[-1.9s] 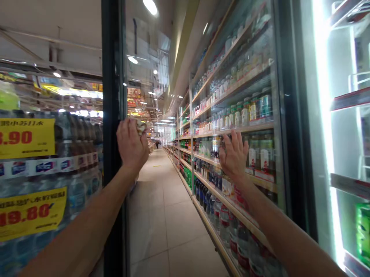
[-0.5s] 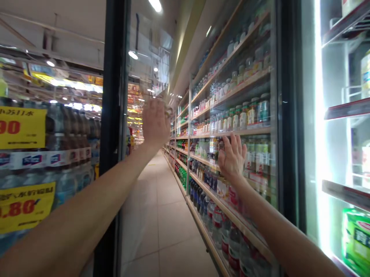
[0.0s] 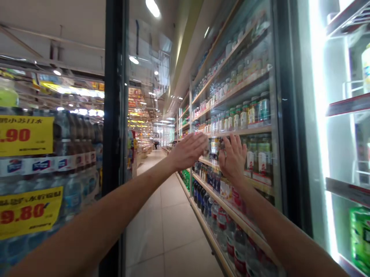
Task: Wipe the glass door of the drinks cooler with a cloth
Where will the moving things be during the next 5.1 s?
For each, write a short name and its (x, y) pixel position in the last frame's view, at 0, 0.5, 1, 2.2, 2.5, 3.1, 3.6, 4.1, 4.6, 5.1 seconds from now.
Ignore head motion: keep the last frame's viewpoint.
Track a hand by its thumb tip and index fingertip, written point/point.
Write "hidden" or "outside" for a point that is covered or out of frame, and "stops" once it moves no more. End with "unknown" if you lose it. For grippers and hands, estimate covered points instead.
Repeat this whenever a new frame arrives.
small crumpled cloth: (203, 142) (190, 133) (163, 118) (160, 132) (158, 130) (187, 160) (162, 141) (190, 171) (171, 175) (150, 148)
left hand: (195, 142)/(201, 130) (183, 137)/(190, 126) (171, 130)/(174, 116) (165, 144)/(169, 130) (164, 142)/(168, 126) (176, 164)/(188, 155) (168, 156)/(176, 143) (176, 172)/(190, 162) (159, 170)/(173, 161) (156, 165)/(161, 151)

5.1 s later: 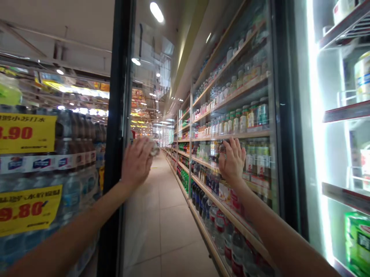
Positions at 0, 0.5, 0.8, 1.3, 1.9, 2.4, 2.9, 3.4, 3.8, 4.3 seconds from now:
small crumpled cloth: (153, 148) (173, 173) (173, 162) (177, 182) (160, 137) (189, 130) (209, 163) (209, 142) (214, 172) (175, 156)
left hand: (158, 165)/(163, 152) (162, 174)/(173, 164) (167, 173)/(177, 163) (164, 175)/(176, 168) (161, 147)/(166, 134) (190, 144)/(195, 133) (200, 160)/(209, 153) (205, 146)/(212, 138) (206, 173)/(216, 167) (167, 157)/(177, 149)

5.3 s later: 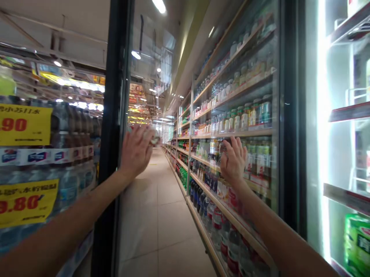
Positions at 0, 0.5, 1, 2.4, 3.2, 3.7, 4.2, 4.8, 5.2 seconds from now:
small crumpled cloth: (154, 138) (149, 141) (162, 159) (204, 156) (194, 159) (182, 132) (186, 132) (194, 167) (199, 177)
left hand: (157, 151)/(160, 138) (151, 152)/(155, 138) (157, 170)/(166, 157) (197, 159)/(208, 151) (185, 162)/(198, 154) (181, 146)/(189, 135) (185, 148)/(191, 137) (185, 167)/(197, 160) (188, 176)/(201, 170)

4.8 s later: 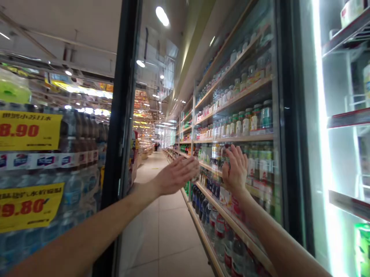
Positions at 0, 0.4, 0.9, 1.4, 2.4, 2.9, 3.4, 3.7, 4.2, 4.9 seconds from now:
small crumpled cloth: (195, 171) (200, 181) (189, 162) (178, 143) (198, 177) (187, 164) (193, 157) (186, 157) (254, 148) (200, 147)
left hand: (186, 171)/(198, 164) (190, 180)/(202, 174) (183, 169)/(194, 159) (177, 156)/(184, 143) (185, 174)/(199, 168) (179, 168)/(186, 156) (188, 162)/(196, 149) (188, 164)/(186, 144) (175, 171)/(174, 154) (174, 171)/(174, 154)
right hand: (226, 161)/(226, 149) (226, 161)/(226, 149) (226, 161)/(225, 150) (226, 161)/(225, 150) (226, 161)/(225, 150) (226, 161)/(225, 151) (225, 162)/(223, 149) (188, 161)/(184, 145) (242, 148)/(247, 138) (207, 149)/(206, 137)

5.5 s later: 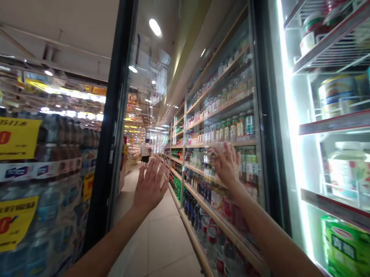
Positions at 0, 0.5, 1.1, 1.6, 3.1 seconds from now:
small crumpled cloth: (215, 154) (226, 151) (222, 157) (195, 168) (200, 176)
black-framed glass cooler door: (191, 146) (192, 146) (197, 149) stops
left hand: (165, 179)/(166, 162) (165, 180)/(165, 163) (165, 181)/(165, 165) (166, 183)/(165, 167) (167, 187)/(166, 169)
right hand: (216, 159)/(214, 148) (219, 155)/(220, 143) (222, 160)/(225, 150) (195, 174)/(195, 162) (192, 182)/(192, 170)

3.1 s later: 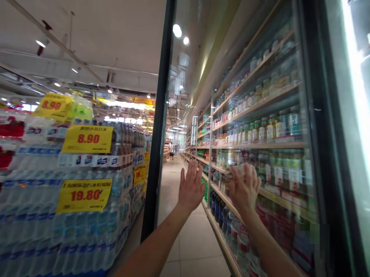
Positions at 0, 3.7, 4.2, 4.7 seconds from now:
small crumpled cloth: (234, 175) (238, 153) (246, 152) (282, 154)
right hand: (226, 179)/(225, 168) (237, 159)/(234, 149) (253, 153)/(252, 142) (271, 157)/(272, 147)

